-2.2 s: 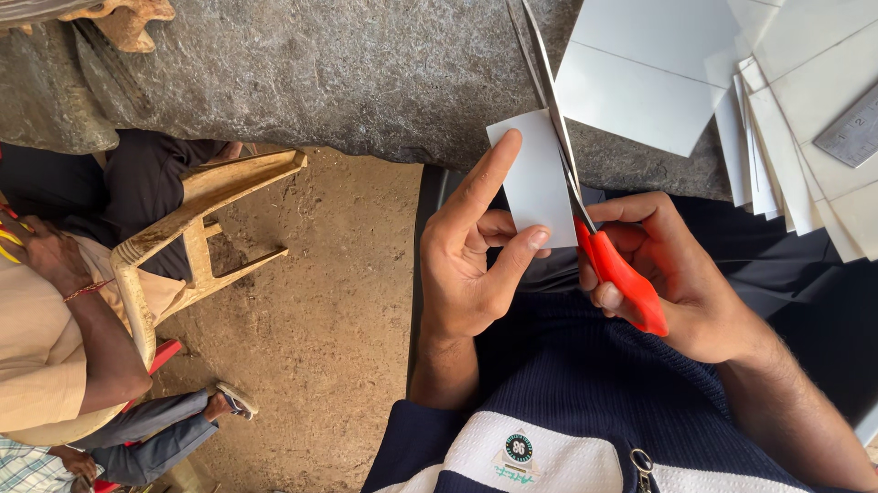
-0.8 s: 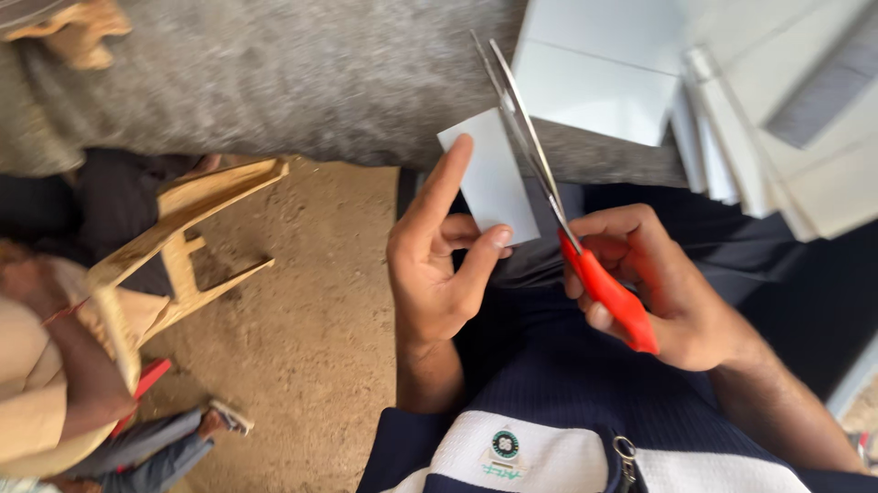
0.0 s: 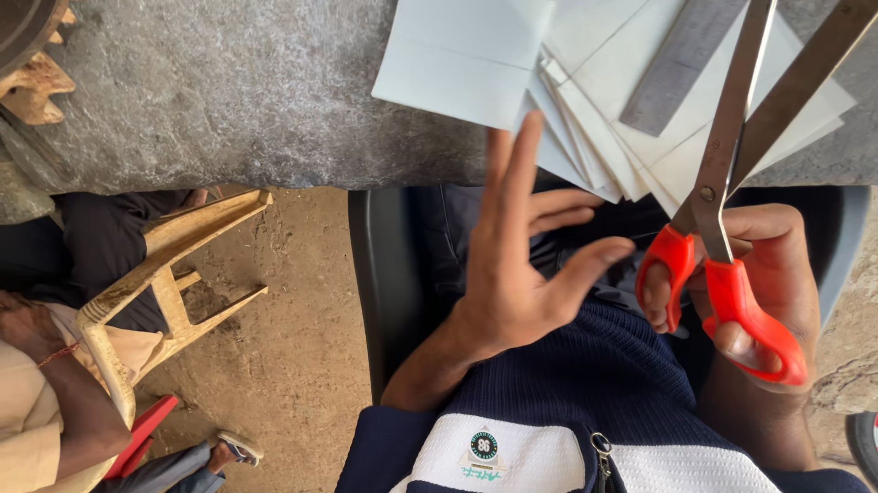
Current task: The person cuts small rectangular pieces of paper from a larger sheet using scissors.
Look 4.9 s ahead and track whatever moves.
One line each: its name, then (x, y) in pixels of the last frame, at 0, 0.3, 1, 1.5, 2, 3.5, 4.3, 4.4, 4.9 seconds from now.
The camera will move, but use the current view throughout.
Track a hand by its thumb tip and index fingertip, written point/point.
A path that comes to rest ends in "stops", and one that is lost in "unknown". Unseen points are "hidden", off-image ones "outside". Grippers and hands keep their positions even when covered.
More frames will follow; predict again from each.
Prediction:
red-handled scissors: (711, 205) (727, 201) (652, 214) (578, 297) (541, 258) (519, 235) (514, 235) stops
long white lined paper strip: (462, 55) (462, 55) (462, 55) (461, 60) (457, 82) (462, 110) stops
left hand: (616, 249)/(522, 138) (579, 244)/(521, 176) (513, 217)/(444, 143) (381, 177)/(358, 154) (404, 199)/(349, 145) (435, 198)/(381, 143) stops
right hand: (730, 329)/(717, 232) (741, 331)/(726, 239) (674, 343)/(664, 242) (604, 360)/(584, 288) (557, 329)/(538, 237) (533, 320)/(527, 220) (529, 321)/(523, 219) stops

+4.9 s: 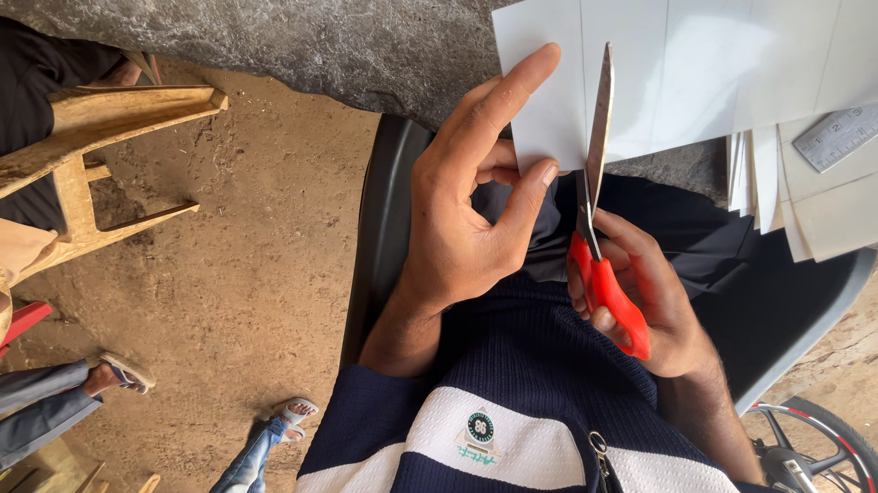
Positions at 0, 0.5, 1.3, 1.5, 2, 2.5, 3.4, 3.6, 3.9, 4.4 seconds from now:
red-handled scissors: (589, 219) (588, 215) (582, 219) (580, 218) (588, 206) (587, 206) (581, 207) (582, 206) (603, 205) (603, 204)
long white lined paper strip: (700, 68) (692, 69) (693, 68) (700, 67) (716, 83) (706, 87) (696, 85) (701, 83) (727, 106) (727, 107)
left hand: (546, 162)/(532, 73) (545, 161)/(530, 72) (544, 160)/(531, 63) (544, 163)/(532, 63) (550, 186)/(532, 90) (550, 186)/(531, 90) (541, 189)/(526, 87) (547, 186)/(531, 88) (562, 199)/(558, 109) (564, 202)/(560, 111)
right hand: (591, 318)/(592, 209) (590, 317)/(586, 212) (596, 317)/(581, 220) (592, 317)/(580, 220) (612, 301)/(589, 212) (606, 300)/(590, 214) (590, 296)/(585, 217) (588, 296)/(586, 216) (613, 297)/(598, 209) (609, 293)/(601, 209)

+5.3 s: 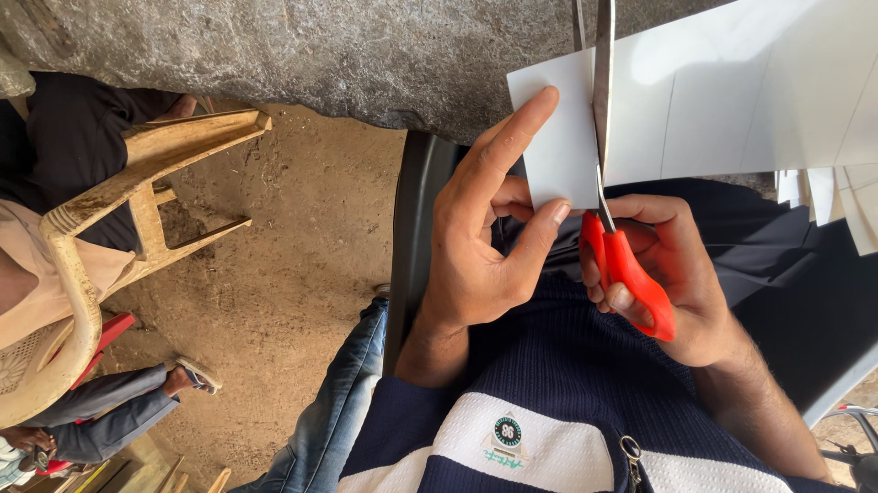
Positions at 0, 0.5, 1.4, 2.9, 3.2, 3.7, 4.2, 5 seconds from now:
red-handled scissors: (604, 203) (603, 202) (597, 200) (796, 209) (837, 204) (794, 218) (658, 309) (604, 231)
long white lined paper strip: (711, 93) (707, 93) (723, 87) (832, 44) (832, 44) (832, 44) (807, 26) (718, 58)
small white paper rectangle: hidden hidden (552, 131) hidden (722, 183) stops
left hand: (557, 201)/(534, 115) (559, 200)/(536, 113) (552, 203)/(531, 100) (685, 262)/(573, 79) (685, 315)/(586, 122) (640, 217)/(591, 117) (571, 122)/(587, 74) (534, 166)/(530, 112)
right hand: (609, 287)/(608, 207) (604, 285)/(607, 207) (598, 280)/(602, 203) (779, 345)/(783, 233) (800, 343)/(811, 229) (774, 340)/(778, 235) (679, 385)/(651, 278) (618, 328)/(606, 212)

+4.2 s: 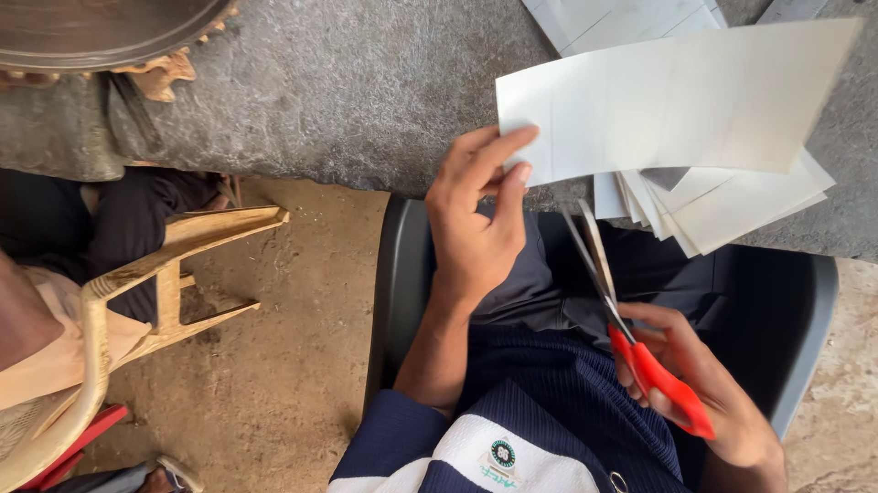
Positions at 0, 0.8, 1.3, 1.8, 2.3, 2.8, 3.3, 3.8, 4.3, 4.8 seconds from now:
red-handled scissors: (620, 326) (567, 256) (571, 251) (573, 251) (572, 251) (570, 250) (570, 250) (570, 253) (573, 244) (575, 244)
long white lined paper strip: (672, 104) (623, 125) (617, 135) (616, 139) (613, 141) (613, 140) (616, 138) (620, 133) (630, 147) (631, 148)
left hand: (527, 165)/(531, 131) (506, 200)/(498, 157) (519, 200)/(502, 158) (521, 202)/(505, 160) (521, 201)/(503, 160) (520, 201)/(504, 159) (521, 202)/(502, 157) (523, 205)/(503, 156) (532, 221)/(519, 176) (535, 221)/(523, 176)
right hand: (639, 387)/(616, 305) (578, 328)/(572, 246) (572, 329)/(576, 241) (569, 324)/(576, 237) (569, 322)/(577, 239) (568, 325)/(575, 240) (570, 328)/(572, 247) (570, 328)/(572, 249) (582, 316)/(581, 236) (579, 320)/(581, 240)

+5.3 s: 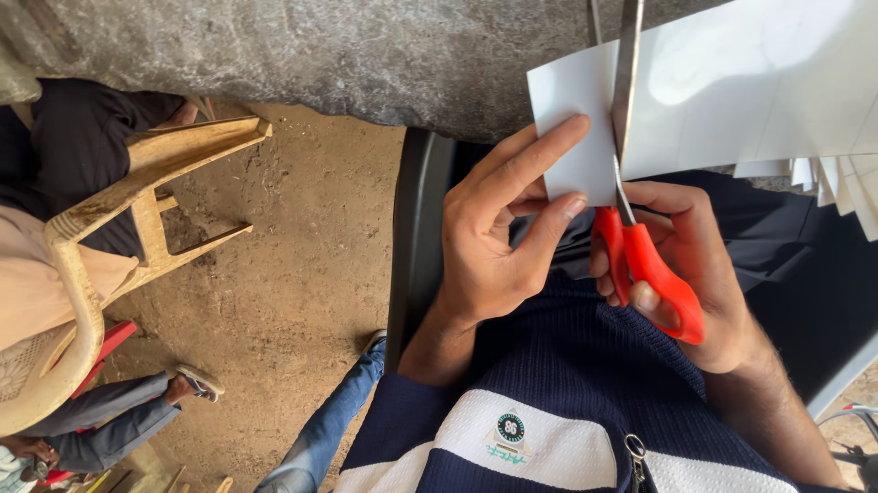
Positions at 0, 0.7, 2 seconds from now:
red-handled scissors: (623, 199) (617, 199) (598, 179)
long white lined paper strip: (716, 89) (714, 85) (738, 74)
left hand: (577, 196)/(571, 138) (573, 196)/(568, 136) (560, 198)/(551, 132)
right hand: (632, 287)/(623, 187) (616, 283)/(620, 192) (599, 258)/(600, 182)

